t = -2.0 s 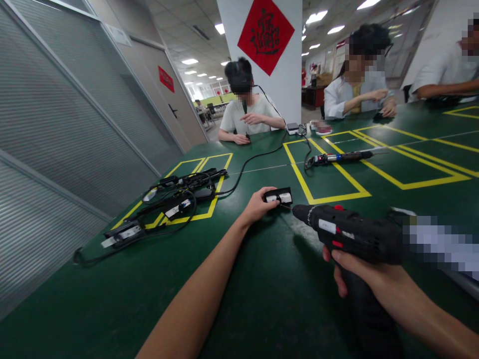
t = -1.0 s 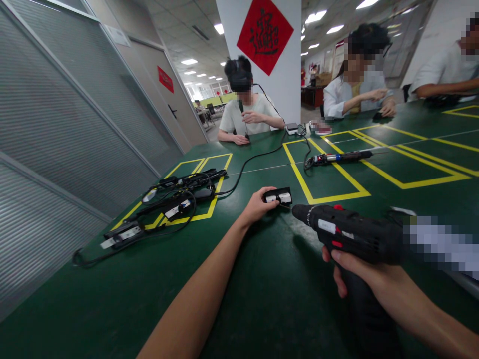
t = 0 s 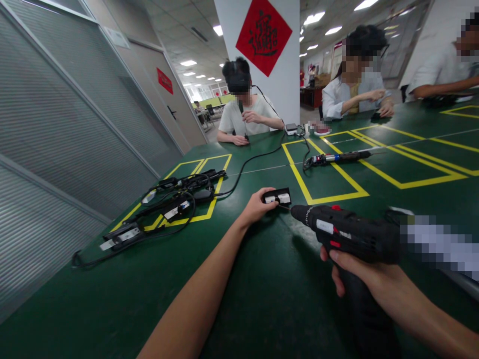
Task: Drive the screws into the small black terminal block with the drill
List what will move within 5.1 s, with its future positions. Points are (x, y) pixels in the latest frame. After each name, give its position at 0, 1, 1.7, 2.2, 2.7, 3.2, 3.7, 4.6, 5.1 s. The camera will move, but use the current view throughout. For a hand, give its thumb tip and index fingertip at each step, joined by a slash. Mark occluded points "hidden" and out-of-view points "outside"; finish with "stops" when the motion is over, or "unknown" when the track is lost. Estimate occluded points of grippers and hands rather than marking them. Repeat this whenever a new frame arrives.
right hand: (333, 248)/(325, 258) (333, 248)/(325, 255) (334, 247)/(324, 255) (337, 247)/(323, 250) (337, 246)/(323, 248) (334, 244)/(321, 247) (332, 244)/(324, 252) (333, 244)/(324, 252) (333, 246)/(321, 249)

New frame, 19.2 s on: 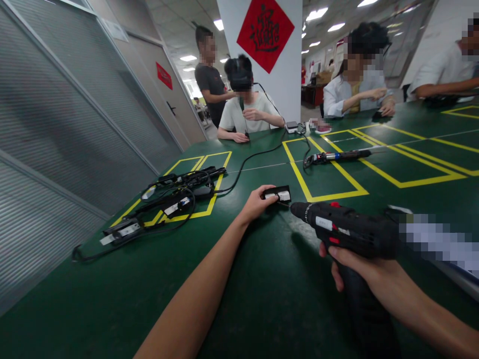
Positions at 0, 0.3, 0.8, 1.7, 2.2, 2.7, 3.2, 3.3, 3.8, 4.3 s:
black cordless drill: (351, 240) (351, 241) (351, 241) (350, 240) (351, 241) (350, 240) (351, 240) (351, 240) (349, 240) (333, 242)
right hand: (331, 244)/(324, 253) (330, 246)/(325, 259) (330, 246)/(324, 256) (330, 247)/(325, 261) (330, 243)/(322, 252) (329, 245)/(323, 259) (331, 244)/(322, 254) (329, 244)/(323, 257) (328, 243)/(319, 251) (328, 254)/(327, 217)

